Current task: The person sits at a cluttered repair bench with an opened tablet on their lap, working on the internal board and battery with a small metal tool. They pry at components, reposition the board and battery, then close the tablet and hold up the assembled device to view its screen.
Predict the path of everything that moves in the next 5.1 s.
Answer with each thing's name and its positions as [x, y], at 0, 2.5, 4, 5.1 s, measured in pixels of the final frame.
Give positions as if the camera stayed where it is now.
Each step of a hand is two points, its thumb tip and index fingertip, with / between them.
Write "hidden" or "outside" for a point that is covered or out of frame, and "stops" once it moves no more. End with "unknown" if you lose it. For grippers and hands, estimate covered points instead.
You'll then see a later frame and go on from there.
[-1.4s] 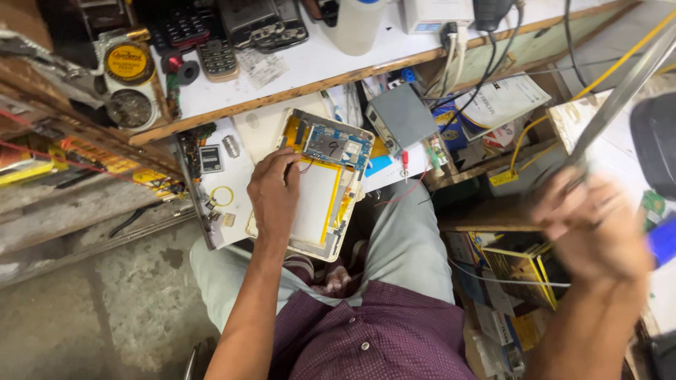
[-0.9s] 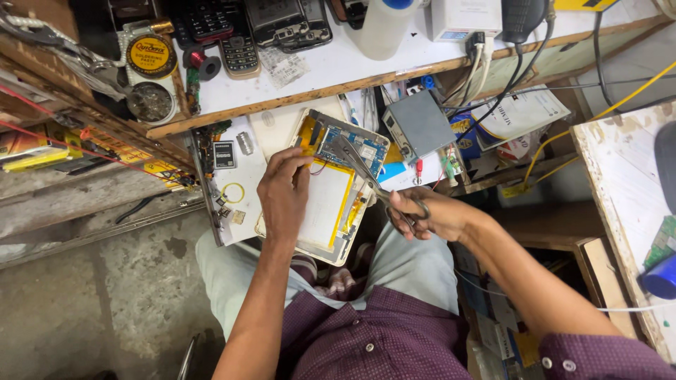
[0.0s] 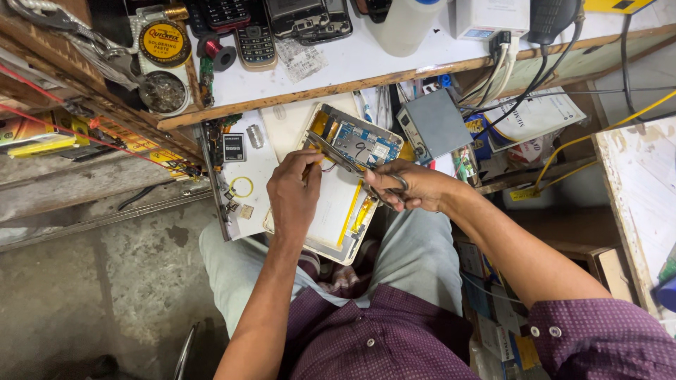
opened tablet with blue board and battery: [336, 185] [350, 178] [383, 257] [385, 264]
large metal scissors: [361, 171] outside hidden hidden
small black tape piece: hidden [347, 122] [342, 224] [345, 246]
left hand: [316, 164]/[317, 155] [351, 239]/[358, 235] [345, 239]/[344, 223] [342, 249]/[342, 236]

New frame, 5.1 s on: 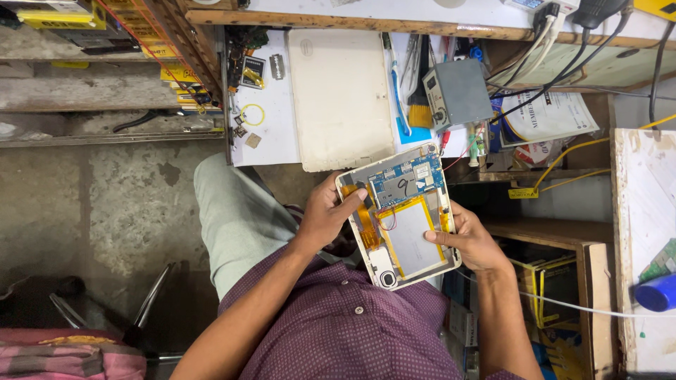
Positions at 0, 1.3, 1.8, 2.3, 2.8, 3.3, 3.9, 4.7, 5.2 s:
opened tablet with blue board and battery: [399, 216] [391, 225] [384, 226] [386, 227] [387, 227] [385, 226] [384, 228] [381, 228] [378, 229]
left hand: [363, 192]/[365, 181] [356, 202]/[359, 190] [356, 203]/[359, 190] [360, 204]/[364, 188] [361, 203]/[365, 187] [362, 204]/[364, 187] [361, 205]/[362, 188] [357, 206]/[358, 189] [354, 206]/[355, 189]
right hand: [426, 236]/[422, 204] [422, 227]/[435, 199] [371, 218]/[367, 203] [371, 202]/[373, 198] [374, 201]/[377, 198] [372, 196]/[376, 194] [367, 207]/[366, 191] [366, 195]/[370, 192] [364, 184]/[369, 181]

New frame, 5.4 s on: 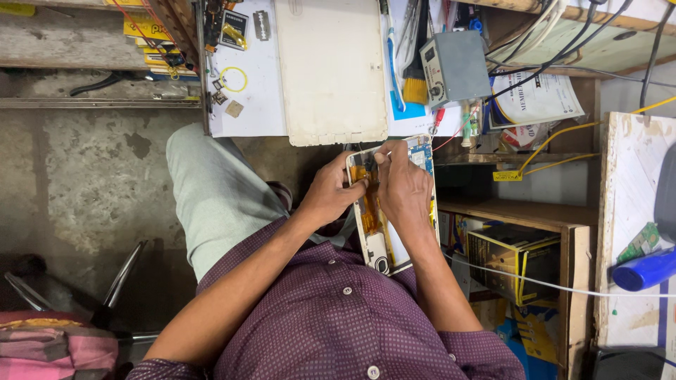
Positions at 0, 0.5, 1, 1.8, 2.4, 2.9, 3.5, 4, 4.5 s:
opened tablet with blue board and battery: [392, 206] [389, 208] [392, 205] [386, 207] [383, 206] [382, 206] [378, 201] [380, 199] [365, 199]
small black tape piece: [373, 163] [376, 155] [422, 157] [389, 171] [448, 188] [462, 210] hidden hidden hidden
left hand: [367, 182]/[368, 162] [367, 184]/[369, 162] [369, 180]/[372, 164] [364, 176]/[364, 168] [355, 179]/[357, 170] [351, 182]/[353, 172] [344, 180]/[347, 172] [348, 173]/[353, 158] [363, 159]/[363, 126]
right hand: [382, 155]/[387, 152] [386, 142]/[392, 139] [430, 167]/[433, 165] [396, 177]/[398, 171] [459, 190]/[458, 187] [475, 212]/[475, 207] [452, 237]/[455, 220] [426, 195]/[438, 173] [394, 185]/[404, 159]

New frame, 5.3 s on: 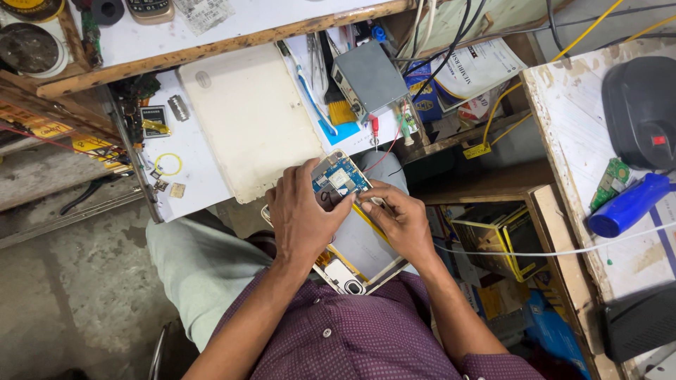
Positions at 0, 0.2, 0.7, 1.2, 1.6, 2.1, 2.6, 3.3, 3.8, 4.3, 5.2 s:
opened tablet with blue board and battery: [340, 225] [339, 225] [333, 227] [329, 228] [326, 231] [315, 232] [317, 231] [319, 232] [314, 234] [313, 236] [340, 239]
metal tweezers: [317, 65] [317, 65] [317, 65] [317, 65] [317, 65] [317, 65] [317, 65] hidden hidden [397, 154] [420, 189]
left hand: [350, 198]/[314, 158] [347, 196]/[312, 159] [337, 199]/[304, 164] [334, 198]/[300, 165] [326, 201]/[292, 170] [310, 195]/[281, 176] [306, 194]/[282, 173] [300, 195]/[277, 173] [299, 197]/[275, 174] [301, 197]/[281, 176] [346, 207]/[320, 173]
right hand: [364, 207]/[363, 195] [363, 208]/[361, 195] [355, 201]/[354, 192] [348, 199]/[349, 194] [339, 201]/[346, 193] [331, 202]/[338, 185] [337, 199]/[339, 182] [260, 19]/[264, 15] [279, 55]/[269, 26] [377, 173]/[389, 154] [406, 195]/[402, 187]

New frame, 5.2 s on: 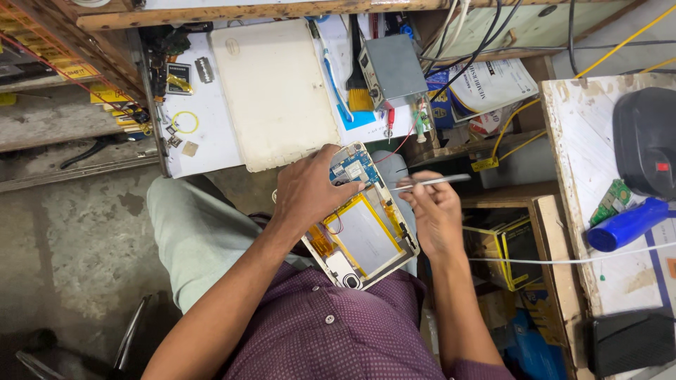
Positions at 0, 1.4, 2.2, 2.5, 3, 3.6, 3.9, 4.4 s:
metal tweezers: [431, 183] [414, 166] [412, 166] [412, 167] [413, 174] [438, 170] [434, 174] [419, 219]
right hand: [417, 186]/[415, 178] [393, 175]/[395, 166] [392, 172]/[394, 166] [393, 172]/[394, 170] [394, 178]/[395, 174] [434, 169]/[421, 169] [433, 175]/[413, 183] [393, 239]/[397, 231]

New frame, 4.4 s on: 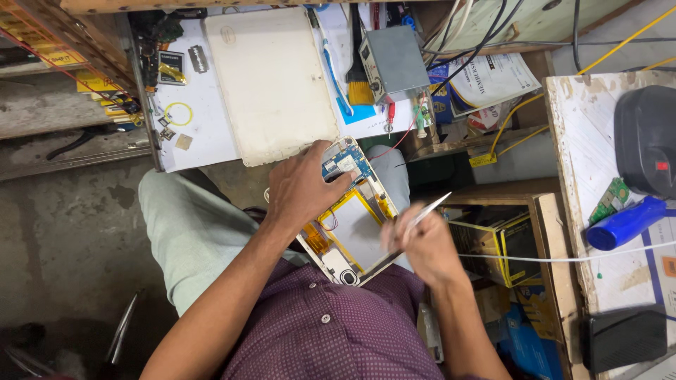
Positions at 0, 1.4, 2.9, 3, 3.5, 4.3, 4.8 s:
metal tweezers: [420, 216] [409, 162] [404, 157] [403, 157] [401, 161] stops
right hand: [396, 237]/[400, 229] [387, 169]/[387, 165] [381, 166]/[385, 163] [381, 166]/[385, 164] [379, 168]/[383, 166] [377, 168]/[381, 167] [385, 168]/[387, 165]

